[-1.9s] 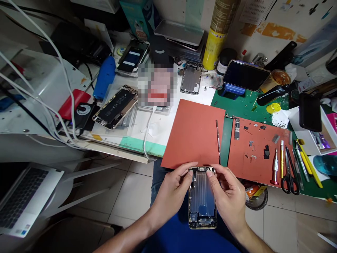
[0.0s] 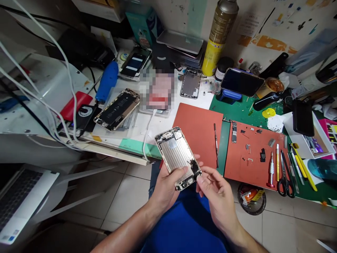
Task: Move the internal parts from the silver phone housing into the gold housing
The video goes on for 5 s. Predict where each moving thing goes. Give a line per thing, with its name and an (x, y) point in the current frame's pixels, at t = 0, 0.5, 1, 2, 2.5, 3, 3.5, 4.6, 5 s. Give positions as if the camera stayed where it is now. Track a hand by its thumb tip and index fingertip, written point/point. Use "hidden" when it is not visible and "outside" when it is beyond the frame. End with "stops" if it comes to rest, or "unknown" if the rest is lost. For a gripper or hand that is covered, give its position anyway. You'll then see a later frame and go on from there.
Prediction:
gold phone housing: (178, 158) (180, 160) (182, 161) (184, 162) (182, 162) stops
left hand: (190, 165)/(190, 154) (195, 167)/(195, 159) (195, 168)/(194, 158) (197, 171)/(193, 161) (194, 172)/(191, 168) (195, 172)/(192, 168) (196, 172)/(194, 165) stops
right hand: (198, 177)/(196, 173) (198, 171)/(198, 175) (205, 170)/(194, 164) (204, 171)/(198, 165) (203, 169)/(200, 166) stops

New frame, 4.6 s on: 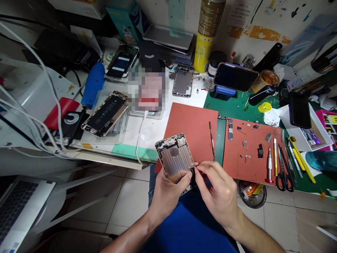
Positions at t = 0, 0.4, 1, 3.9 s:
gold phone housing: (176, 164) (176, 165) (176, 165) (171, 152)
left hand: (192, 171)/(191, 166) (192, 172)/(190, 165) (191, 173)/(189, 166) (157, 144)/(180, 144)
right hand: (201, 171)/(194, 171) (201, 171)/(194, 170) (199, 172)/(193, 171) (197, 192)/(190, 201)

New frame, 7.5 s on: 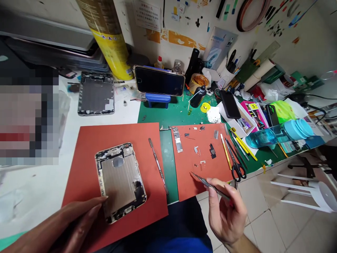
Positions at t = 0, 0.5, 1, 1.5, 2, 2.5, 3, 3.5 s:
red-capped precision screwdriver: (213, 188) (207, 189) (194, 175) (135, 225) outside outside outside outside
right hand: (210, 194)/(229, 187) (216, 190)/(231, 180) (201, 171)/(196, 171) (180, 192)/(176, 192) (128, 216)/(117, 226) (128, 216)/(118, 232) (129, 212)/(124, 231) (123, 216)/(118, 234)

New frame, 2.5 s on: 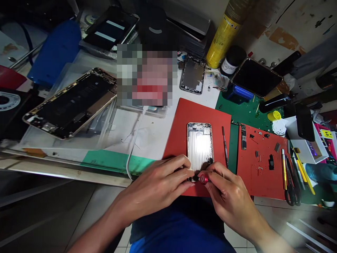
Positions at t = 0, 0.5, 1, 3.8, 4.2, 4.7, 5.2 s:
red-capped precision screwdriver: (202, 179) (205, 175) (204, 176) (272, 189) (230, 179) (232, 181) (232, 186)
left hand: (191, 181)/(196, 178) (187, 181)/(196, 183) (188, 181)/(193, 184) (193, 173)/(199, 168) (193, 174)/(197, 175) (192, 172)/(197, 176) (195, 176)/(198, 176)
right hand: (208, 179)/(199, 186) (209, 177)/(206, 188) (206, 177)/(203, 188) (267, 188)/(286, 186) (231, 178)/(243, 172) (227, 184)/(246, 178) (224, 189)/(244, 182)

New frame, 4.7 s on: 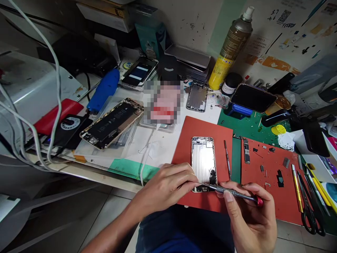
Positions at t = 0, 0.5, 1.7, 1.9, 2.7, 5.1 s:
red-capped precision screwdriver: (232, 193) (231, 197) (219, 203) (217, 201) (200, 199) (273, 214)
left hand: (195, 182)/(199, 186) (197, 185)/(200, 186) (188, 203)/(191, 209) (189, 202)/(192, 209) (188, 203)/(197, 203) (190, 200)/(197, 193)
right hand: (228, 196)/(244, 189) (225, 200)/(240, 192) (215, 202)/(215, 196) (214, 200)/(214, 195) (201, 199)/(194, 201) (272, 207)/(282, 208)

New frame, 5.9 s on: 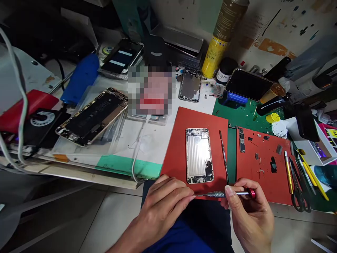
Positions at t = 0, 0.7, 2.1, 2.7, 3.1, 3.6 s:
red-capped precision screwdriver: (226, 194) (226, 199) (228, 198) (217, 192) (215, 191) (204, 190)
left hand: (188, 194)/(194, 196) (187, 193)/(195, 195) (187, 195)/(192, 190) (181, 192)/(192, 187) (182, 191)/(192, 188) (178, 192)/(190, 187)
right hand: (226, 189)/(234, 186) (227, 201)/(237, 193) (228, 203)/(240, 195) (211, 189)/(212, 188) (208, 189)/(212, 187) (202, 189)/(198, 193)

